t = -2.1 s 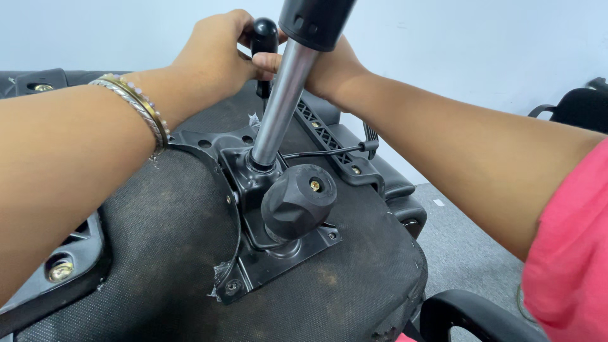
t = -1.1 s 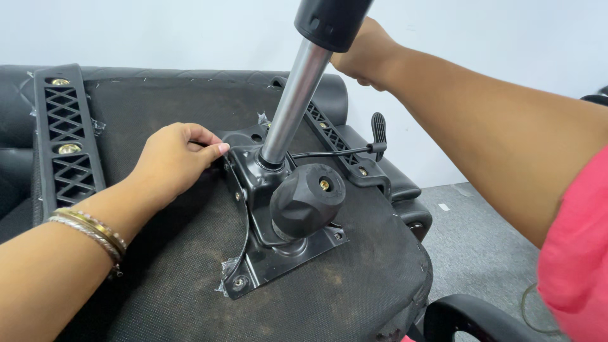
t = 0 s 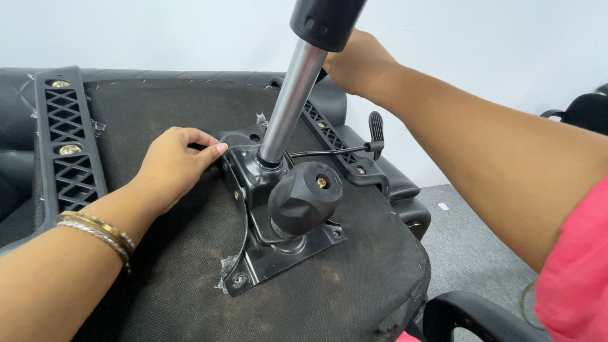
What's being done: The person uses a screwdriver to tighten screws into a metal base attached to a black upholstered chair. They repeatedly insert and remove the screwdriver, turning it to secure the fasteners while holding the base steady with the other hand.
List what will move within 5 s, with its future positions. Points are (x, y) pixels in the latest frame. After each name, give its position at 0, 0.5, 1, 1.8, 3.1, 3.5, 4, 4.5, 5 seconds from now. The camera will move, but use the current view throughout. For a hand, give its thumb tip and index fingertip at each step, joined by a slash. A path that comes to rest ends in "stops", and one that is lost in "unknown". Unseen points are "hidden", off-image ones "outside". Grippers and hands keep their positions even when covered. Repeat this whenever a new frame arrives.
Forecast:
black-handled screwdriver: (321, 74) (322, 77) (323, 87) (320, 92) (360, 95) (383, 105) (413, 100) (423, 87) (414, 90)
handful of brass bolts and washers: hidden hidden hidden hidden hidden (396, 156) (382, 178) (372, 187) (370, 190)
left hand: (224, 149)/(217, 151) (222, 149)/(213, 152) (220, 150)/(211, 152) (219, 151)/(210, 152) (216, 115)/(229, 121) (319, 140)/(355, 140) (341, 165)/(372, 161) (337, 171)/(364, 165) (349, 172)/(373, 165)
right hand: (318, 49)/(316, 52) (325, 76)/(327, 51) (329, 78)/(332, 70) (324, 84)/(326, 78) (403, 82)/(402, 107) (430, 119)/(396, 131) (453, 105)/(416, 111) (443, 79)/(419, 93) (429, 63)/(423, 84)

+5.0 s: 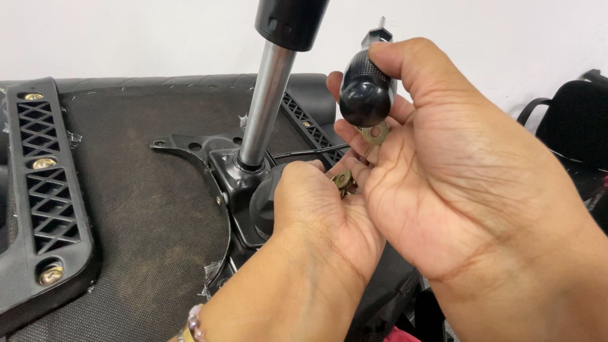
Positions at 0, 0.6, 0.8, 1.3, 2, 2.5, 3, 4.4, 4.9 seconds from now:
black-handled screwdriver: (368, 78) (357, 71) (353, 70) (375, 60) (309, 99) (306, 90) (305, 69) (297, 79) (294, 73)
handful of brass bolts and washers: (344, 182) (348, 188) (345, 188) (336, 191) (147, 187) (161, 191) (162, 192) hidden hidden
left hand: (322, 165)/(345, 157) (337, 154)/(353, 140) (337, 160)/(353, 147) (325, 152)/(334, 147) (157, 165)/(165, 150) (170, 164)/(186, 158) (172, 169)/(185, 159) (221, 108)/(226, 129) (282, 121)/(259, 116)
right hand: (377, 49)/(378, 72) (370, 57)/(367, 73) (349, 69)/(351, 79) (371, 69)/(343, 84) (318, 96)/(320, 88) (315, 82)/(312, 78) (290, 54)/(294, 64) (297, 57)/(294, 62) (299, 75)/(291, 55)

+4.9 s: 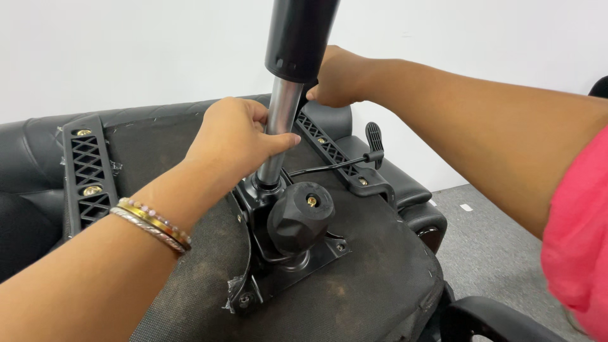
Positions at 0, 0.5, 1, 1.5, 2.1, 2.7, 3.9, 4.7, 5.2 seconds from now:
black-handled screwdriver: (305, 95) (304, 104) (299, 107) (303, 103) (299, 107) (297, 100) (312, 106) (297, 104) (296, 93)
left hand: (293, 145)/(272, 141) (291, 144)/(259, 151) (282, 146)/(242, 155) (289, 147)/(269, 145) (284, 148)/(263, 153) (286, 145)/(264, 147) (268, 200)/(240, 177) stops
right hand: (310, 97)/(301, 79) (304, 88)/(299, 78) (304, 97)/(310, 76) (313, 101)/(306, 83) (295, 94)/(299, 88) (302, 91)/(300, 63) (333, 102)/(313, 94) (313, 100)/(296, 89) (303, 79)/(306, 76)

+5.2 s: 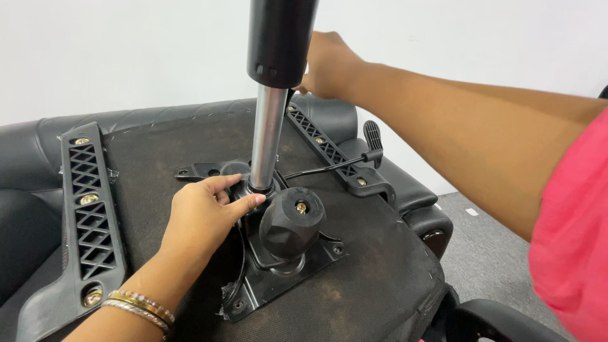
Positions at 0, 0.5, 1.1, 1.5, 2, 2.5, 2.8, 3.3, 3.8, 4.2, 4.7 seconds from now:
right hand: (296, 82)/(299, 78) (301, 83)/(290, 77) (298, 74)/(289, 65) (296, 76)/(291, 59) (296, 66)/(301, 60) (293, 58)/(293, 62) (294, 54)/(290, 53) (302, 60)/(300, 61) (298, 71)/(297, 50) (300, 80)/(299, 48) (310, 75)/(308, 54)

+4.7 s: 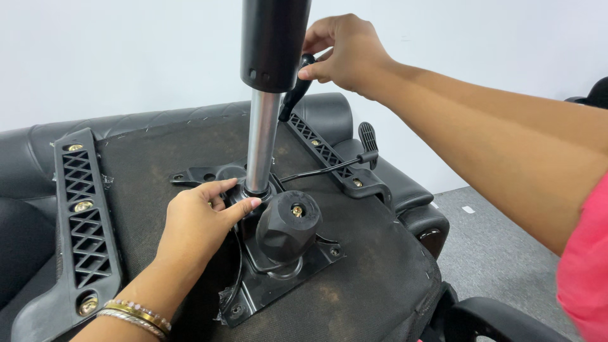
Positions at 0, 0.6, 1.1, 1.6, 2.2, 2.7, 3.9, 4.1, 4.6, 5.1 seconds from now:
right hand: (305, 75)/(302, 54) (319, 79)/(313, 63) (318, 87)/(316, 60) (306, 83)/(292, 65) (296, 68)/(289, 65) (303, 64)/(289, 55) (300, 63)/(304, 66) (302, 63)/(298, 64) (286, 70)/(287, 59) (293, 75)/(291, 59)

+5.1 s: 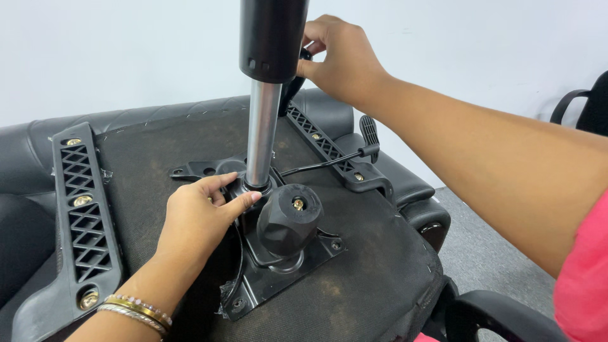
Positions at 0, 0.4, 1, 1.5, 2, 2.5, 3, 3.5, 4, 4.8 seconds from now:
right hand: (292, 68)/(290, 51) (299, 71)/(302, 54) (292, 66)/(300, 48) (286, 64)/(278, 55) (299, 65)/(294, 46) (284, 56)/(298, 43) (300, 74)/(279, 52) (290, 64)/(291, 53) (305, 72)/(296, 63) (296, 71)/(293, 47)

